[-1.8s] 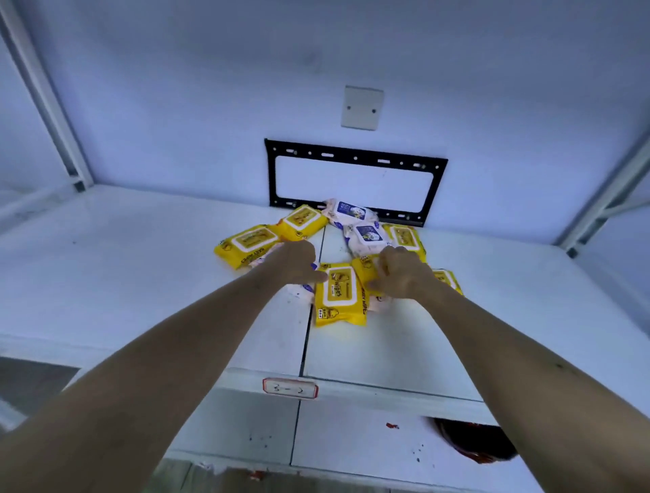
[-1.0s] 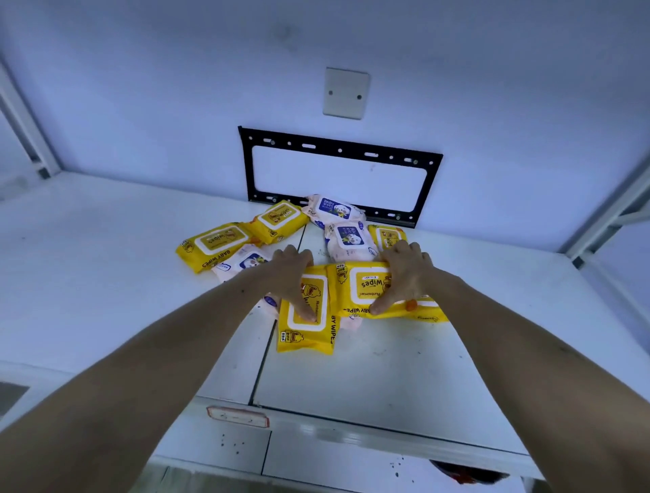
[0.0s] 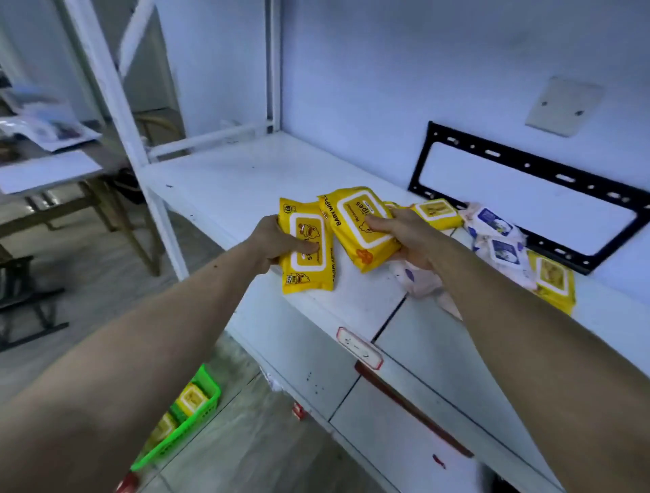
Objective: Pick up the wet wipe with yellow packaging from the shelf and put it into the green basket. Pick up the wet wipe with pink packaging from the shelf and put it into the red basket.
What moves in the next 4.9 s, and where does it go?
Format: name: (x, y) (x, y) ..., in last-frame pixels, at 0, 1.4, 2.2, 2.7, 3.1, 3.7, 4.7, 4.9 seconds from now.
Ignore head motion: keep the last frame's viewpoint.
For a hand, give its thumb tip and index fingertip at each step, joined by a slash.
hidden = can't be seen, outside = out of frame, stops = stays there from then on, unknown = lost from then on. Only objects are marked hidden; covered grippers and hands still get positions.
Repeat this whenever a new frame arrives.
yellow wet wipe pack: (306, 245) (123, 385) (140, 388) stops
yellow wet wipe pack: (361, 226) (164, 359) (164, 370) stops
pink wet wipe pack: (416, 276) (416, 276) (416, 276) (416, 276) (416, 276) (416, 276) (409, 266) (411, 264)
left hand: (319, 249)/(311, 230) (127, 378)/(107, 387) (130, 396)/(122, 385) (116, 376)/(107, 373) (74, 305)/(67, 299) (234, 199)/(233, 192) (421, 248)/(383, 243) (423, 248)/(376, 233)
right hand: (362, 219)/(363, 221) (162, 358)/(169, 351) (170, 368)/(171, 356) (170, 352)/(167, 345) (140, 298)/(139, 292) (268, 233)/(276, 225) (504, 250)/(520, 274) (493, 252)/(515, 268)

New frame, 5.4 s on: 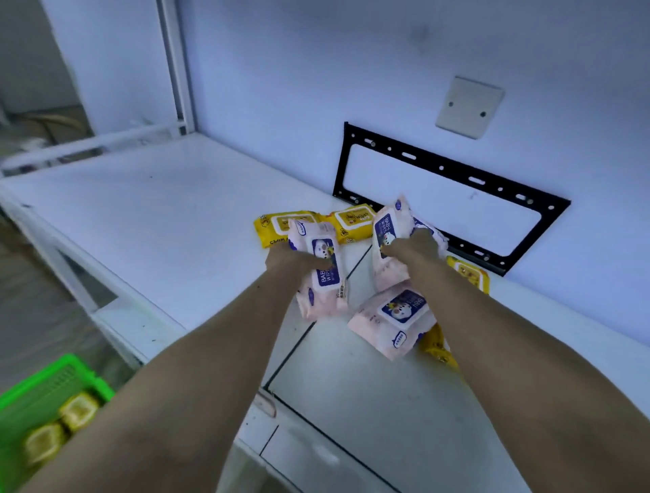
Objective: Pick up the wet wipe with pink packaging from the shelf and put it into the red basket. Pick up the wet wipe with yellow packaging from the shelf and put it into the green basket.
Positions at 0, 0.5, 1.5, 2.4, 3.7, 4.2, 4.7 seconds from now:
pink wet wipe pack: (319, 267) (116, 286) outside outside outside outside hidden
pink wet wipe pack: (391, 241) (206, 228) outside outside outside outside hidden
left hand: (334, 263)/(310, 253) (141, 264)/(132, 258) outside outside outside outside (184, 346)/(191, 326)
right hand: (380, 250)/(399, 245) (210, 237)/(233, 222) outside outside outside outside (267, 401)/(281, 372)

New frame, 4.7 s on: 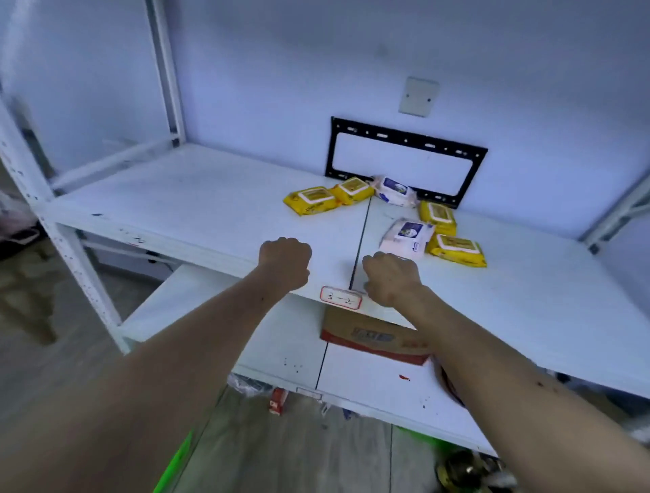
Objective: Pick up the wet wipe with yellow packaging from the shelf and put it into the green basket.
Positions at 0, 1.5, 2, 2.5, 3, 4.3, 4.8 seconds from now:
yellow wet wipe pack: (438, 215) (438, 221) (447, 207) (381, 174) (206, 234) (118, 482) (129, 483)
yellow wet wipe pack: (457, 249) (467, 248) (476, 244) (450, 200) (273, 221) (147, 439) (154, 449)
left hand: (304, 266)/(299, 257) (450, 225)/(426, 214) (457, 216)/(442, 207) (396, 183)/(385, 177) (226, 239)/(206, 233) (124, 480)/outside outside/(103, 488)
right hand: (370, 279)/(369, 266) (468, 259)/(471, 256) (473, 258)/(470, 251) (446, 214)/(443, 206) (269, 229)/(267, 225) (149, 441)/(158, 434) (164, 442)/(161, 430)

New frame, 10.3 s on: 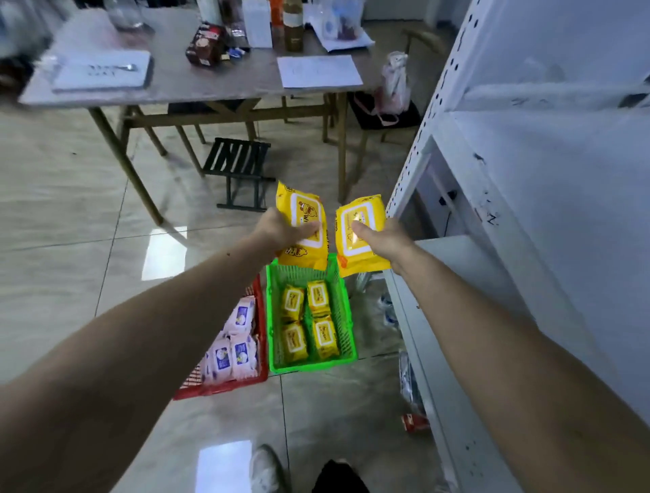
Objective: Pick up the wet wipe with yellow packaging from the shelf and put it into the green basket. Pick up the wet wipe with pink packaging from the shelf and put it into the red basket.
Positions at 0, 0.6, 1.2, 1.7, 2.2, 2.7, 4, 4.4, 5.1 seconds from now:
yellow wet wipe pack: (302, 227) (288, 281) (294, 296) stops
yellow wet wipe pack: (362, 235) (327, 275) (317, 292) stops
left hand: (320, 225)/(307, 229) (292, 281)/(281, 280) (295, 293)/(289, 293) (286, 301)/(288, 288) (286, 282)/(287, 276) (333, 223)/(331, 209) outside outside outside
right hand: (349, 221)/(364, 228) (320, 272)/(329, 273) (316, 287)/(323, 288) (323, 295)/(326, 282) (340, 282)/(336, 270) (375, 251)/(376, 235) outside outside outside

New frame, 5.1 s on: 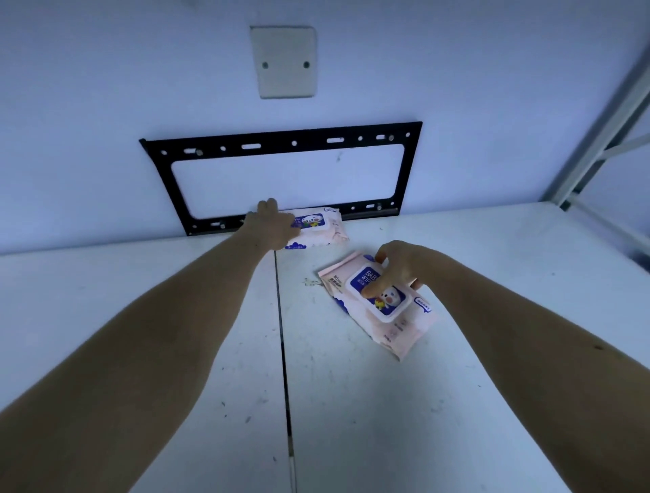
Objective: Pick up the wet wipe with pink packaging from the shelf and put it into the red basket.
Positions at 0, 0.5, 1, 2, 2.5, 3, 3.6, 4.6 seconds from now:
pink wet wipe pack: (310, 227) (312, 243) (308, 257) outside hidden hidden outside outside
pink wet wipe pack: (378, 302) (391, 302) (386, 300) outside hidden hidden outside outside
left hand: (292, 227)/(285, 221) (327, 247)/(300, 249) (326, 256)/(313, 256) outside unknown
right hand: (362, 299)/(375, 271) (372, 305)/(401, 289) (361, 303)/(384, 293) outside unknown

